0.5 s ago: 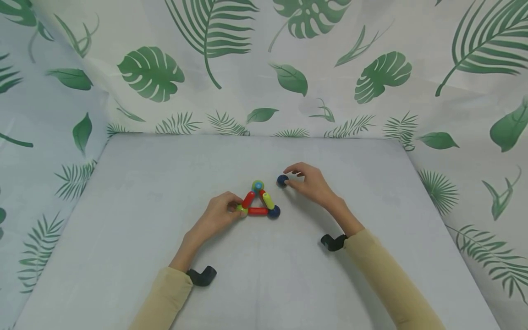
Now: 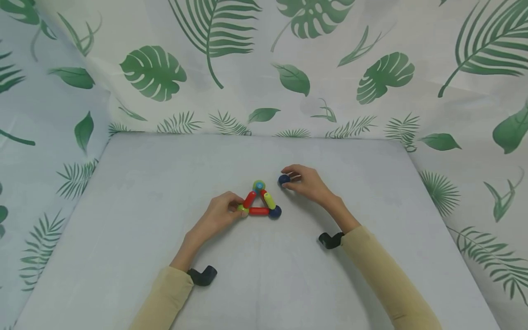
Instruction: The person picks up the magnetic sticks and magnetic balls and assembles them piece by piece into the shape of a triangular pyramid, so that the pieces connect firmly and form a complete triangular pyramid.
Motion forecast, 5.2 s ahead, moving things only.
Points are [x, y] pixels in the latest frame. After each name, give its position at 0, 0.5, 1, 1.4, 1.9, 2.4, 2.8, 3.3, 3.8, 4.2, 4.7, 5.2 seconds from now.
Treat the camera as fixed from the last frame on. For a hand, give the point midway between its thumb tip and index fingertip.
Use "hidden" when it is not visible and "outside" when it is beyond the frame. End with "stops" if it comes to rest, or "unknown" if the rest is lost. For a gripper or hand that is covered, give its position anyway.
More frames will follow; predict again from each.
dark blue magnetic ball: [284, 181] [280, 181] [272, 179] [266, 182] [264, 188] stops
right hand: [292, 179] [286, 181] [279, 180] [273, 183] [269, 190] [268, 188] [266, 190] [265, 192] [271, 191] [272, 191] [280, 199] [282, 203]

